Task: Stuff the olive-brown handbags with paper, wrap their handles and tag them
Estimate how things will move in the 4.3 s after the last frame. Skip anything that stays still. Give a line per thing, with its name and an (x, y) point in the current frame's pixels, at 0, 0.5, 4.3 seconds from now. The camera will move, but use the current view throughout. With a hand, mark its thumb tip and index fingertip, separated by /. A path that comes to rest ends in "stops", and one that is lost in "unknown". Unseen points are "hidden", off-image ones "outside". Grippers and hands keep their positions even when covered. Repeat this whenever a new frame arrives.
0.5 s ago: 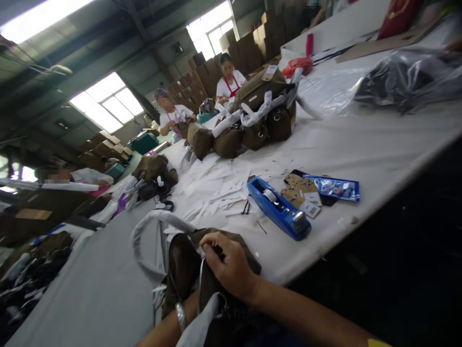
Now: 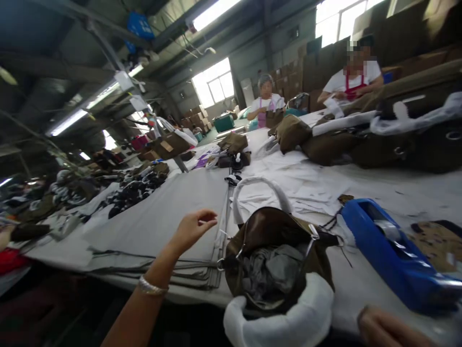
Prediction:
olive-brown handbag: (276, 265) (276, 265) (275, 300)
grey stuffing paper sheet: (170, 212) (178, 211) (240, 225)
left hand: (220, 224)/(220, 221) (199, 233)/(197, 233) (252, 261)/(244, 226)

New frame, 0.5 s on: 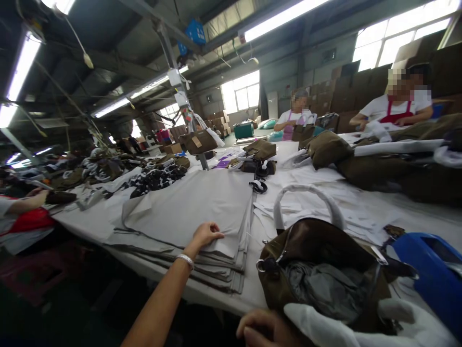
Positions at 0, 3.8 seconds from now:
olive-brown handbag: (325, 280) (325, 323)
grey stuffing paper sheet: (199, 204) (277, 230)
left hand: (221, 231)/(218, 231) (317, 271)/(302, 231)
right hand: (238, 321)/(235, 328) (349, 303)/(311, 284)

